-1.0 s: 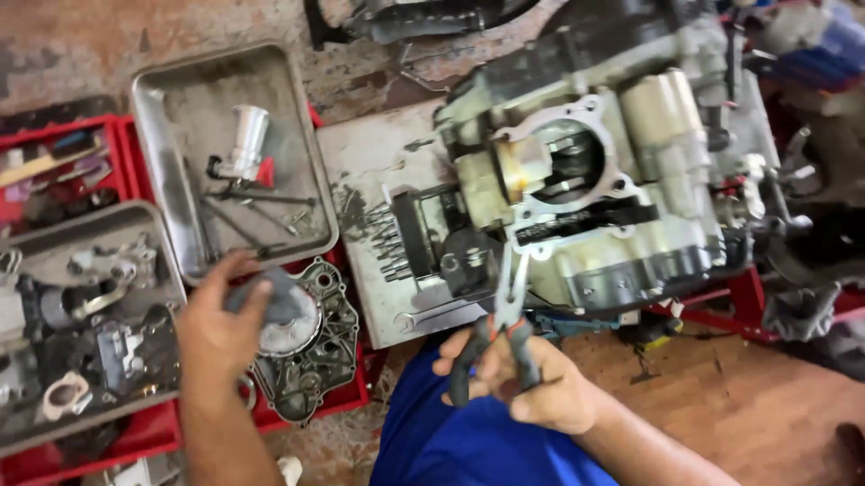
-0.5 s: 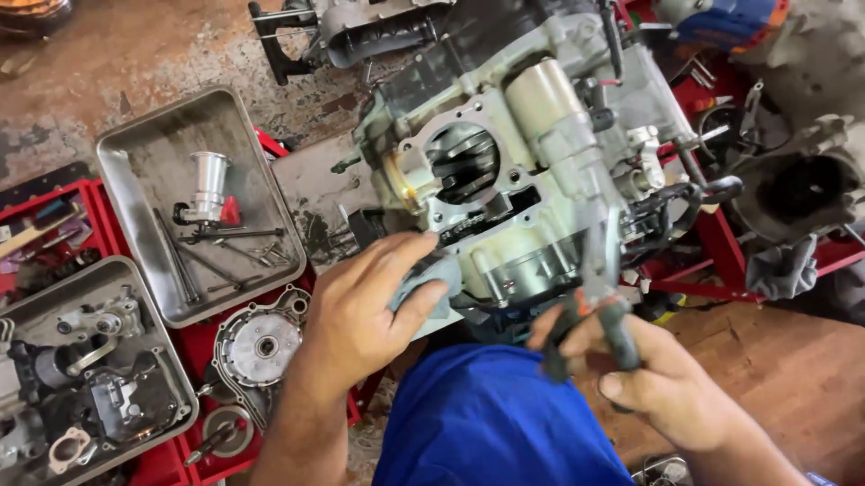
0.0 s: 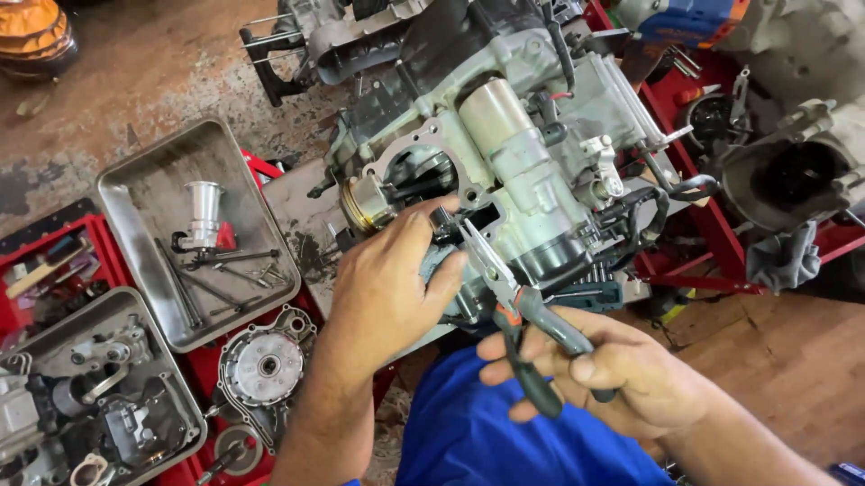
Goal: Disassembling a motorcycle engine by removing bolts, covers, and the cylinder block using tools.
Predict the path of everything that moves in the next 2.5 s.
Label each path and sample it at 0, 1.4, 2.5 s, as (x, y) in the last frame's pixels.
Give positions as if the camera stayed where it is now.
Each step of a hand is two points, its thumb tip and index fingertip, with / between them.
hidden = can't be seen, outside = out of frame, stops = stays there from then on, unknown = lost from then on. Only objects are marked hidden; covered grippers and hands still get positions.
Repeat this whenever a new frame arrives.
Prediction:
needle-nose pliers with black and orange handles: (516, 305) (503, 280) (514, 291)
metal timing chain: (445, 223) (439, 266) (451, 265)
right hand: (573, 380)/(512, 340) (558, 333)/(528, 342) (550, 345)/(510, 347)

